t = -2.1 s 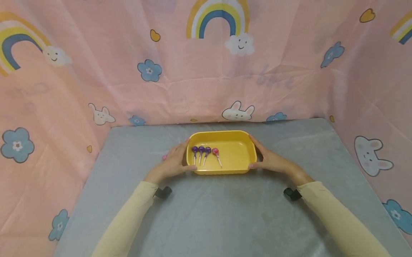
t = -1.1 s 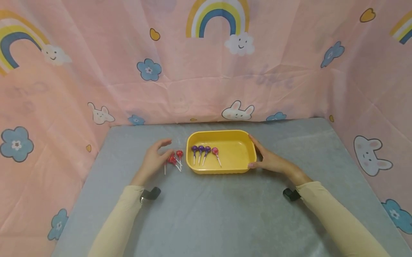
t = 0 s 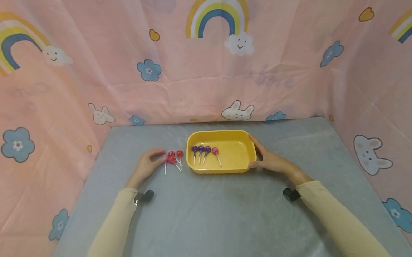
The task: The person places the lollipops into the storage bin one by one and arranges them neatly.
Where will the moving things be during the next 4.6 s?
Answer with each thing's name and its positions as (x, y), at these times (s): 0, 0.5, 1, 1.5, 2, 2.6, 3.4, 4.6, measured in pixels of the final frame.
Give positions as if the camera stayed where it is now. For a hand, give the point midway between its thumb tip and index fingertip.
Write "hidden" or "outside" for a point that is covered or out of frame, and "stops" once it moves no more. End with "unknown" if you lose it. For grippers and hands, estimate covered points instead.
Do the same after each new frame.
light pink lollipop: (165, 161) (165, 160) (164, 160) (165, 153) (172, 140) (187, 127) (212, 131) (223, 150)
left hand: (172, 154) (173, 156) (172, 155) (174, 148) (181, 135) (195, 122) (220, 128) (229, 146)

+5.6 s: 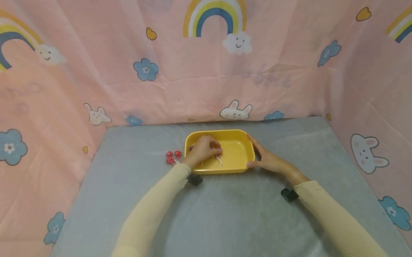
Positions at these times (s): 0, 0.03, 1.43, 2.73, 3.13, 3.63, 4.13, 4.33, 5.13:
left hand: (227, 150) (227, 150) (220, 148) (207, 138) (192, 139) (178, 148) (175, 153) (176, 152) (184, 152)

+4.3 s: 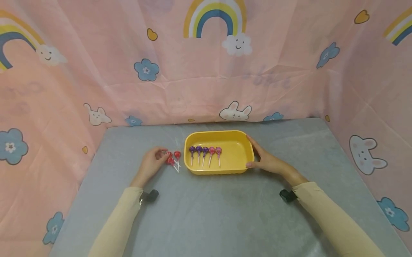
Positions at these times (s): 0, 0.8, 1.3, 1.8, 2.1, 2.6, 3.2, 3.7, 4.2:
red lollipop: (177, 158) (178, 157) (177, 157) (176, 151) (176, 145) (179, 139) (191, 139) (201, 140) (212, 142)
left hand: (175, 152) (184, 153) (184, 153) (182, 147) (181, 141) (184, 136) (196, 134) (207, 136) (217, 137)

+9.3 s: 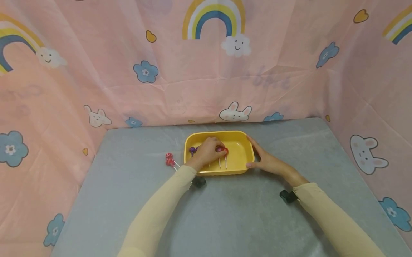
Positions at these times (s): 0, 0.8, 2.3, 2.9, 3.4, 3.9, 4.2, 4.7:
left hand: (231, 151) (231, 150) (192, 137) (178, 152) (178, 154) (178, 155) (178, 155) (178, 151)

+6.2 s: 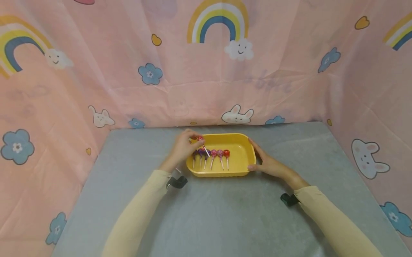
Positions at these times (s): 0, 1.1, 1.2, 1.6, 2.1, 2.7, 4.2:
red lollipop: (203, 143) (225, 144) (227, 144) (231, 147) (233, 150) (234, 154) (234, 156)
left hand: (209, 140) (232, 142) (234, 142) (238, 143) (240, 146) (242, 149) (242, 153)

